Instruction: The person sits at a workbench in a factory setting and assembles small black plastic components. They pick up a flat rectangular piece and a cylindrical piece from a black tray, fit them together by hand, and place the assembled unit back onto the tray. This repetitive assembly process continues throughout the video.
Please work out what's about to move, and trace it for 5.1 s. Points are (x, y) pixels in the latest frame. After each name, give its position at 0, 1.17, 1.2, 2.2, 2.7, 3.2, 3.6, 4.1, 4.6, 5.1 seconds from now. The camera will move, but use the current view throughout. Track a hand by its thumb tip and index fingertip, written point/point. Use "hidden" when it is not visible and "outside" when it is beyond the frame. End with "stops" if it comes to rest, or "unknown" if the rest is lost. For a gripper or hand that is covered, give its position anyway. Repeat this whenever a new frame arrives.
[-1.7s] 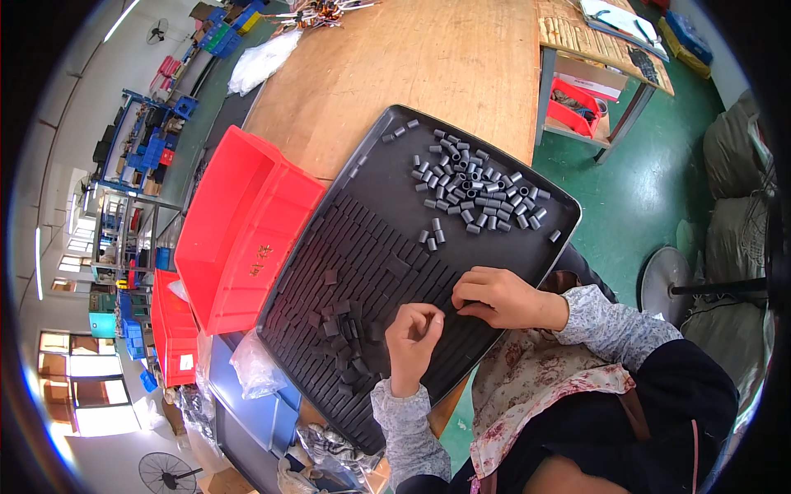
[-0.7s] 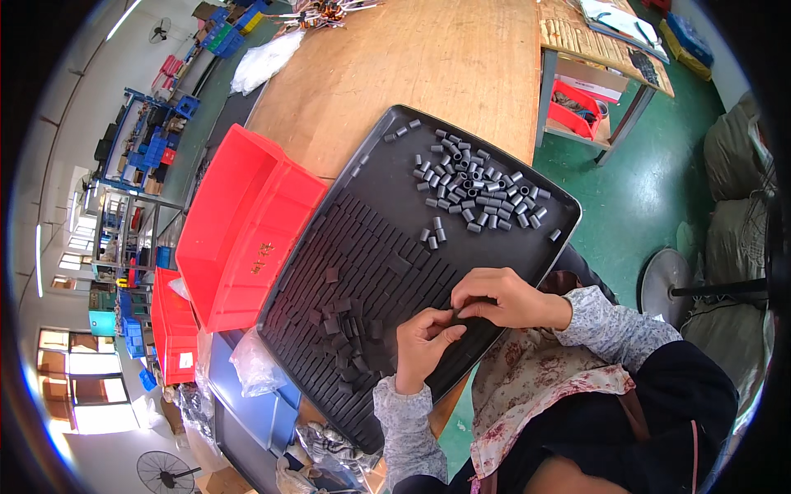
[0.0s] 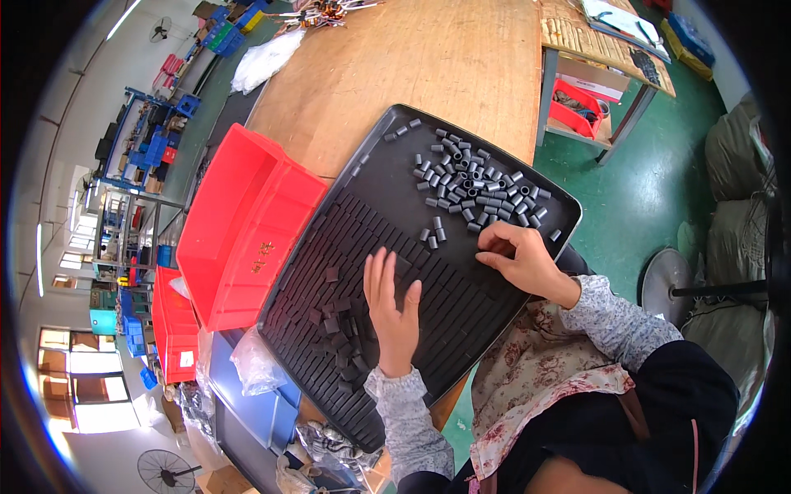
flat black sleeve: (402, 264) (446, 312) (449, 312) (479, 257) hidden hidden hidden hidden hidden hidden
flat black sleeve: hidden hidden hidden hidden hidden hidden (341, 279) (437, 285) (451, 296) (457, 288)
small grey cylinder: hidden hidden hidden hidden hidden hidden hidden (459, 242) (455, 287) (457, 285)
left hand: (421, 282)/(399, 258) (456, 311)/(446, 315) (458, 310)/(449, 314) (407, 298)/(399, 285) (360, 297)/(342, 283) (392, 283)/(385, 264) (350, 280)/(345, 270) (445, 291)/(437, 289) (460, 300)/(456, 289) (457, 301)/(450, 284)
right hand: (481, 259)/(483, 251) (513, 279)/(516, 266) (509, 279)/(513, 265) (476, 267)/(475, 261) (459, 256)/(447, 241) (463, 244)/(452, 229) (464, 241)/(454, 228) (462, 250)/(457, 241) (465, 289)/(460, 277) (469, 282)/(467, 273)

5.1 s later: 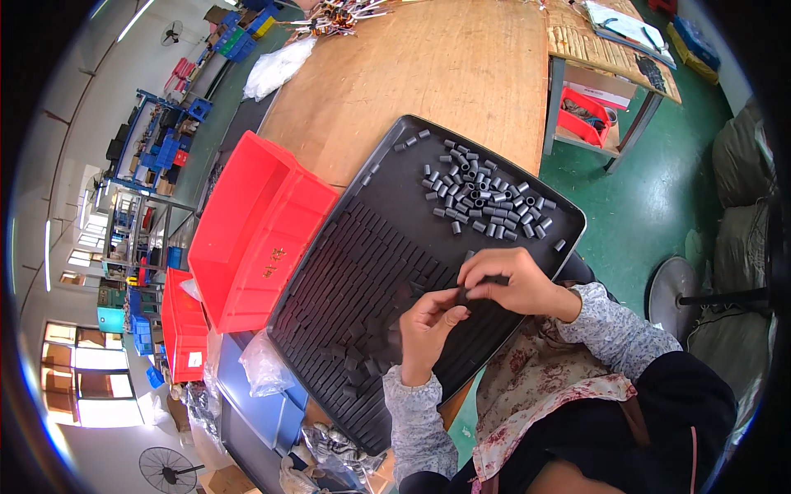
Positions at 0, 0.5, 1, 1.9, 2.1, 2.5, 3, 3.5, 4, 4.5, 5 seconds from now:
flat black sleeve: (462, 296) (470, 261) hidden hidden hidden hidden hidden hidden hidden hidden hidden
flat black sleeve: hidden hidden (436, 321) (448, 318) (453, 314) (455, 318) (453, 316) (454, 296) (468, 256) hidden hidden
small grey cylinder: hidden (457, 252) (457, 252) (472, 249) (454, 300) (454, 313) hidden hidden hidden hidden hidden
left hand: (462, 309)/(456, 293) (451, 329)/(440, 317) (448, 322)/(440, 317) (457, 323)/(451, 310) (459, 322)/(454, 312) (461, 324)/(456, 314) (461, 322)/(457, 311) (453, 320)/(443, 303) (463, 331)/(452, 318) (463, 332)/(455, 320) (468, 331)/(453, 327)
right hand: (474, 290)/(472, 282) (480, 261)/(482, 251) (478, 272)/(473, 265) (475, 258)/(468, 247) (461, 302)/(455, 292) (462, 310)/(453, 305) (467, 316)/(451, 311) (472, 289)/(461, 279) (472, 259)/(467, 253) (475, 264)/(463, 258) (475, 248)/(453, 237)

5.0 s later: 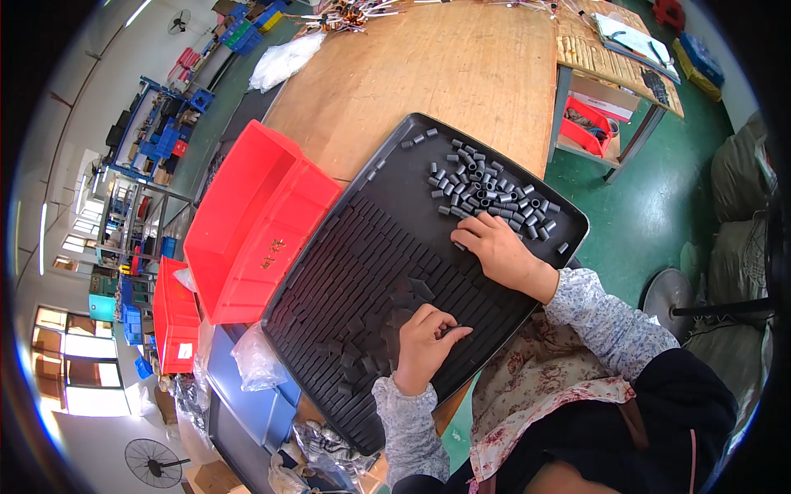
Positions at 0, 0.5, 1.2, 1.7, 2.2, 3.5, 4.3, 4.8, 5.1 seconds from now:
flat black sleeve: (444, 330) (443, 326) (455, 316) (459, 317) (461, 317) (462, 316) hidden hidden hidden
small grey cylinder: hidden (485, 245) (464, 299) (460, 306) (465, 309) (463, 305) hidden hidden hidden
flat black sleeve: hidden hidden hidden hidden hidden hidden (393, 308) (443, 308) (453, 307)
left hand: (468, 331)/(453, 326) (439, 311)/(437, 322) (460, 321)/(457, 307) (465, 322)/(463, 306) (465, 323)/(463, 306) (464, 322)/(462, 306) (401, 307)/(393, 299) (443, 311)/(437, 313) (456, 316)/(449, 299)
right hand: (478, 248)/(457, 237) (491, 252)/(487, 235) (469, 307)/(474, 291) (470, 310)/(468, 299) (476, 305)/(474, 299) (475, 307)/(472, 298) (470, 253)/(464, 245) (504, 264)/(491, 254) (496, 265)/(493, 256)

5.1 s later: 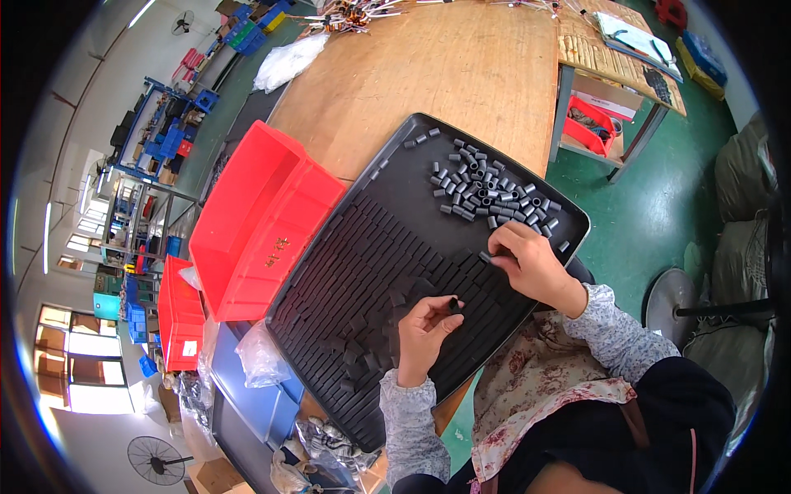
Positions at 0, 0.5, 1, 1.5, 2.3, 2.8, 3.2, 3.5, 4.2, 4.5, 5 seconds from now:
flat black sleeve: (455, 305) (460, 314) (457, 265) (456, 252) hidden hidden hidden hidden hidden hidden hidden
small grey cylinder: (496, 253) (460, 309) hidden hidden hidden hidden hidden hidden hidden hidden hidden
flat black sleeve: hidden hidden hidden (419, 323) (455, 316) (459, 315) (447, 287) (451, 242) hidden hidden hidden
small grey cylinder: (484, 257) (484, 257) hidden hidden (463, 302) (459, 310) hidden hidden hidden hidden hidden
flat black sleeve: hidden hidden hidden hidden hidden hidden hidden (419, 302) (446, 311) (442, 308) (442, 317)
left hand: (457, 313)/(451, 297) (465, 322)/(461, 307) (445, 311)/(434, 295) (441, 316)/(429, 314) (461, 322)/(458, 310) (465, 323)/(463, 310) (446, 309)/(439, 294) (431, 307)/(419, 290) (444, 310)/(433, 301) (442, 307)/(434, 301) (448, 316)/(444, 321)
right hand: (498, 263)/(495, 254) (470, 308)/(469, 301) (468, 267)/(468, 263) (460, 253)/(456, 243) (467, 297)/(470, 291) (467, 310)/(466, 305) (461, 282)/(460, 277) (452, 239)/(452, 234) (507, 247)/(492, 234) (505, 253)/(494, 243) (491, 257)/(489, 252)

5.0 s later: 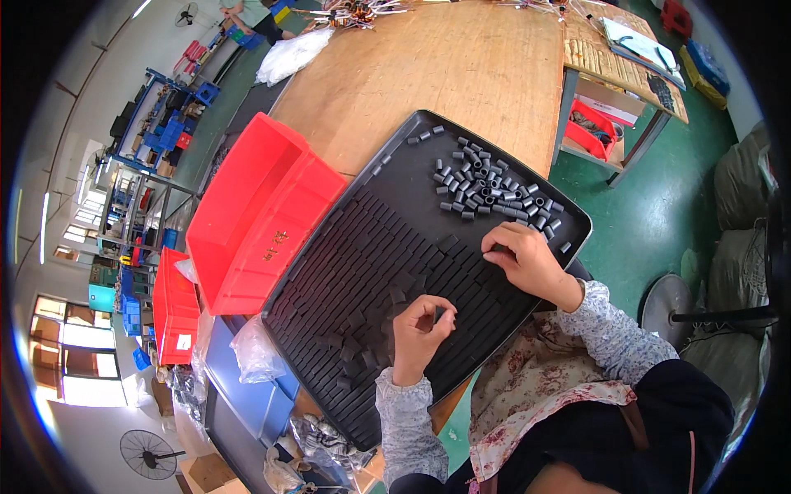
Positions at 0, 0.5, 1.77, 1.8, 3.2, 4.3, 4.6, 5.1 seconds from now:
flat black sleeve: (442, 315) (457, 314) (446, 226) (446, 227) hidden hidden hidden hidden
small grey cylinder: (491, 251) (463, 304) hidden hidden hidden hidden hidden hidden
flat black sleeve: hidden hidden (432, 313) (434, 313) (448, 298) (447, 245) (426, 213) (432, 229)
left hand: (449, 314)/(445, 319) (462, 321)/(457, 310) (449, 311)/(439, 296) (450, 311)/(440, 297) (456, 308)/(450, 304) (422, 297)/(406, 278) (416, 294)/(408, 278) (425, 302)/(417, 289)
right hand: (493, 255)/(492, 250) (464, 299)/(464, 297) (447, 227)/(451, 219) (446, 228)/(450, 220) (507, 274)/(511, 264) (452, 249)/(452, 246) (429, 215)/(429, 211) (437, 230)/(433, 226)

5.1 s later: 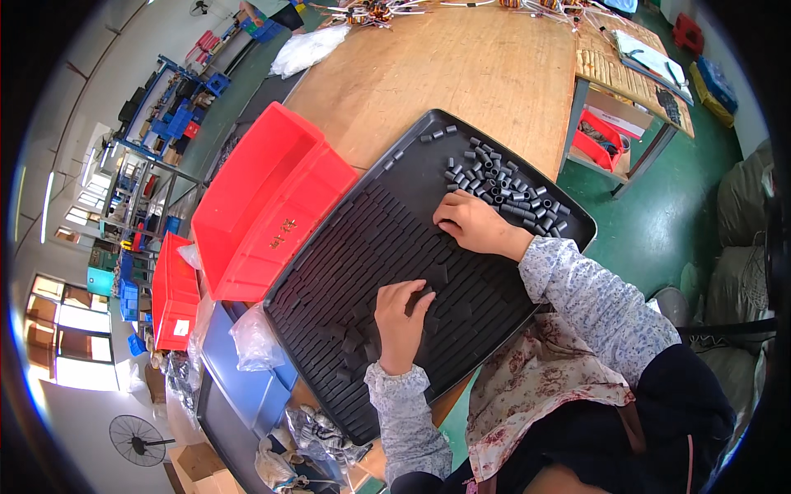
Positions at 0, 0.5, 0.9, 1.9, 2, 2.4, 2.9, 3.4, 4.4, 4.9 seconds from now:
flat black sleeve: (418, 296) (416, 297) (430, 293) (450, 298) (451, 298) (452, 298) (452, 298) (438, 203) hidden hidden
flat black sleeve: hidden hidden hidden hidden hidden hidden hidden (446, 314) (439, 304) (438, 299)
left hand: (429, 297)/(422, 285) (427, 294)/(416, 292) (432, 293)/(424, 295) (457, 304)/(452, 297) (457, 303)/(451, 296) (457, 304)/(453, 296) (459, 303)/(453, 294) (467, 318)/(457, 303) (449, 302)/(438, 309) (450, 304)/(443, 292)
right hand: (444, 228)/(439, 224) (472, 219)/(461, 209) (485, 230)/(479, 222) (456, 288)/(449, 279) (458, 286)/(450, 277) (457, 286)/(451, 278) (462, 295)/(453, 288) (438, 204)/(435, 200) (463, 208)/(456, 194) (463, 231)/(459, 224)

